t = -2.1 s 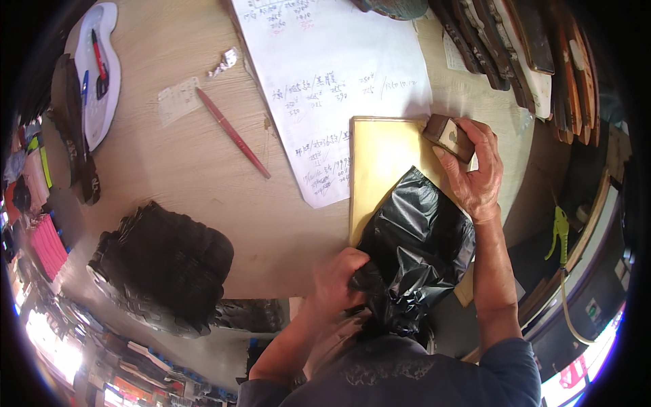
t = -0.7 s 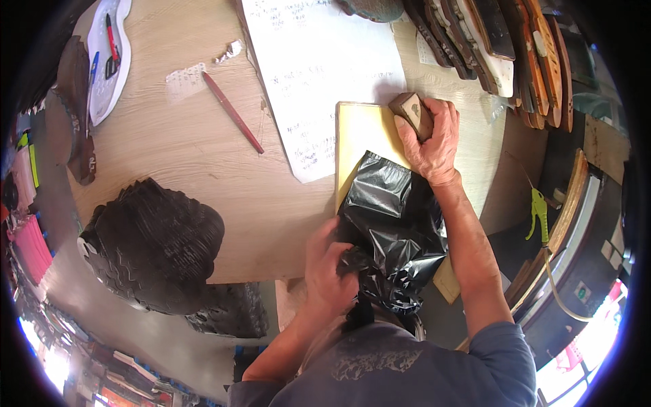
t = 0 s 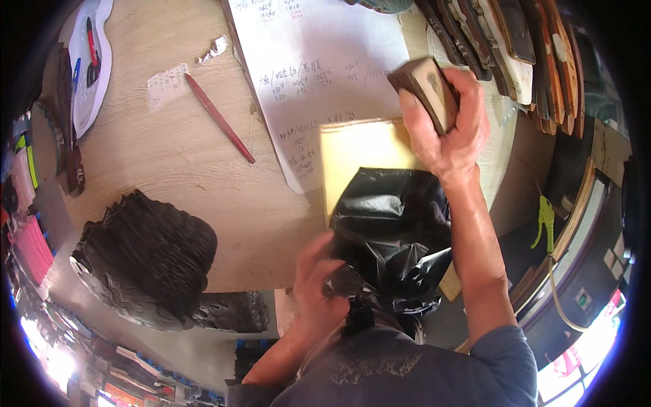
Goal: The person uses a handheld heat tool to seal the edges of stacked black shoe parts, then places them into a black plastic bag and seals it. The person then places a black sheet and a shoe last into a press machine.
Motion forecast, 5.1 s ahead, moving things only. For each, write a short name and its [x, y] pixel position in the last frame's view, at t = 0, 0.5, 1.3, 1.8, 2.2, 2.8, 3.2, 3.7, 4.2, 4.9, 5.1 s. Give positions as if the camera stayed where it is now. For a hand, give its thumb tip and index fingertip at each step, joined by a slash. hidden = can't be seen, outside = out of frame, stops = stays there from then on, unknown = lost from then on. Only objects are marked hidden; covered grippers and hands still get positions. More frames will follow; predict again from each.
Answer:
small brown wooden block: [425, 92] [399, 92] [392, 99] stops
black plastic bag: [389, 239] [365, 220] [372, 337] [398, 363] [378, 360] [357, 359] [323, 375] [245, 386] [140, 368] [119, 284] [133, 255]
yellow notepad: [364, 155] [337, 99] [361, 145] stops
left hand: [339, 284]/[341, 263] [314, 274]/[314, 258] [362, 394]/[359, 384] [325, 402]/[333, 402] [270, 368]/[266, 363] [244, 375]/[229, 376] [224, 387]/[200, 387] [179, 370]/[146, 358] [142, 360]/[128, 328] [92, 297]/[92, 280] [77, 266]/[81, 251]
right hand: [399, 97]/[440, 73] [385, 105]/[405, 71] [525, 248]/[529, 228] [507, 290]/[518, 291] [454, 360]/[450, 342] [472, 311]/[463, 315] [451, 318]/[440, 322] outside/[319, 401] unknown

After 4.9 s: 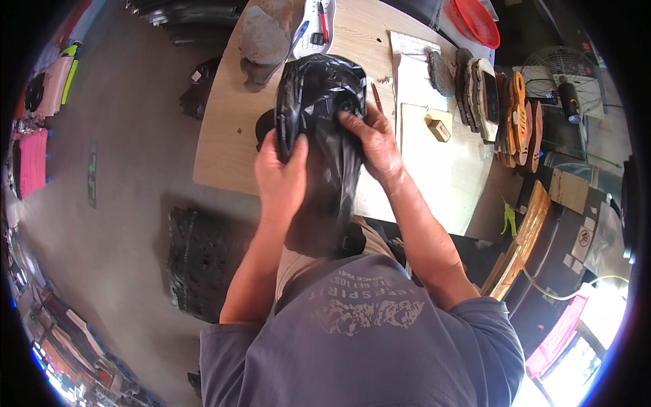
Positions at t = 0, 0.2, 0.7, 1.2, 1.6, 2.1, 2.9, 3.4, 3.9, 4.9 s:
black plastic bag: [321, 142] [312, 142] [307, 145] [312, 153] [315, 149] [309, 150] [311, 145] [310, 146] [306, 146] [312, 147]
left hand: [301, 135]/[295, 130] [260, 121]/[255, 119] [252, 127]/[254, 127] [265, 180]/[260, 168] [265, 198]/[263, 185] [240, 168]/[235, 152] [257, 162]/[252, 144] [259, 182]/[259, 174] [263, 185]/[257, 176] [247, 149]/[245, 140]
right hand: [342, 115]/[338, 104] [351, 98]/[362, 84] [350, 120]/[348, 115] [363, 157]/[365, 144] [374, 172]/[370, 161] [377, 154]/[391, 141] [366, 155]/[366, 153] [366, 165]/[370, 156] [355, 178]/[362, 175] [344, 114]/[352, 98]

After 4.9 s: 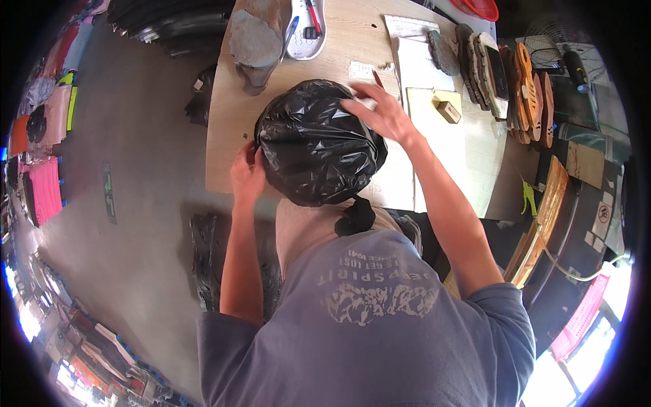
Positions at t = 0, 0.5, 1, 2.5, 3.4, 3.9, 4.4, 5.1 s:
left hand: [256, 152]/[253, 143] [256, 160]/[247, 153] [331, 191]/[334, 196] [261, 149]/[261, 146] [259, 144]/[259, 138] [252, 137]/[265, 144] [251, 128]/[262, 143] [266, 136]/[275, 139]
right hand: [347, 107]/[354, 89] [319, 89]/[321, 89] [323, 97]/[324, 89] [360, 127]/[362, 136] [358, 126]/[358, 128] [359, 118]/[362, 129] [359, 109]/[359, 131] [364, 105]/[345, 125]

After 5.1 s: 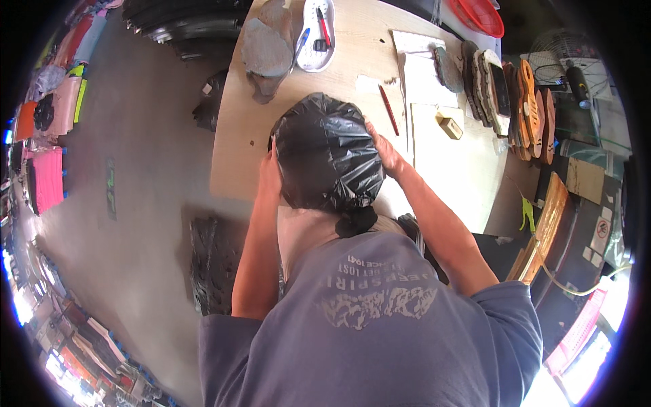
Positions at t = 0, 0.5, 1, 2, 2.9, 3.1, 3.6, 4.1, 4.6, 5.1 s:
black plastic bag: [327, 153] [324, 156] [327, 161] [336, 158] [326, 172] [329, 173] [332, 170] [332, 175] [331, 176] [338, 176]
stack of black shoe parts: hidden hidden hidden hidden [341, 142] [341, 140] [341, 141] [335, 147] [321, 159] [324, 170]
left hand: [272, 144]/[280, 147] [263, 141]/[282, 142] [271, 147]/[294, 147] [298, 157]/[301, 137] [292, 219]/[308, 199] [278, 208]/[290, 190] [348, 139]/[339, 106] [347, 156]/[326, 118] [297, 161]/[268, 142] [304, 160]/[281, 142]
right hand: [369, 119]/[350, 138] [364, 119]/[350, 132] [363, 131]/[349, 133] [364, 169]/[351, 146] [377, 183]/[367, 184] [382, 188]/[373, 187] [391, 158]/[379, 154] [344, 118]/[338, 109] [343, 114]/[338, 106] [350, 134]/[346, 124]

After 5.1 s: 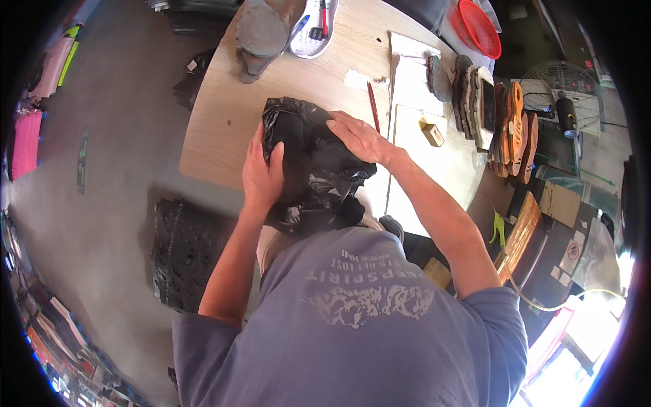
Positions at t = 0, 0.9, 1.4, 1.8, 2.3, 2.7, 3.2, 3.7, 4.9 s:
black plastic bag: [313, 167] [316, 175] [320, 185] [340, 185] [322, 162] [308, 157] [283, 151] [282, 155] [386, 216]
stack of black shoe parts: [300, 158] [305, 171] hidden hidden hidden hidden hidden hidden hidden
left hand: [280, 145]/[259, 124] [258, 205]/[248, 191] [261, 190]/[257, 165] [350, 195]/[295, 106] [344, 156]/[344, 138] [315, 124]/[328, 126] [281, 120]/[278, 131] [269, 113]/[269, 112] unknown
right hand: [332, 125]/[329, 116] [415, 118]/[415, 111] [340, 212]/[337, 184] [382, 207]/[383, 192] [330, 202]/[323, 130] [331, 174]/[322, 146] [280, 149]/[278, 136] [278, 171]/[287, 136] [434, 241]/[426, 228]

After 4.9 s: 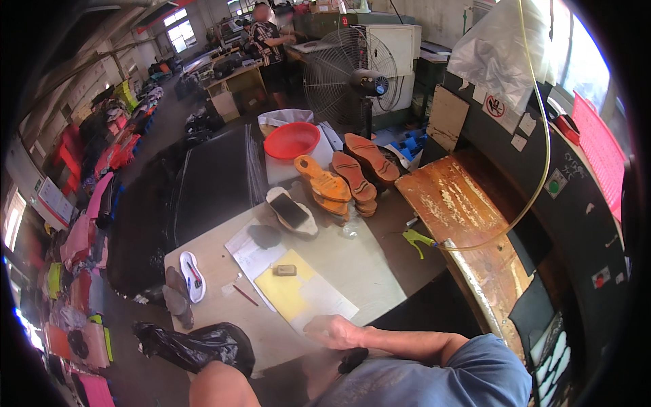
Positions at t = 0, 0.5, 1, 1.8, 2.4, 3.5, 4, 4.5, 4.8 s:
air hose with green blow gun: [417, 241] [417, 241] [417, 241] [417, 241] [437, 219] [579, 116] hidden hidden hidden
right hand: [310, 336]/[308, 331] [338, 353]/[337, 350] [343, 394]/[344, 391] [500, 384]/[501, 382] [525, 386]/[524, 385] [525, 383]/[524, 383] [526, 380]/[525, 380] [522, 369]/[519, 371] [542, 388]/[546, 389]

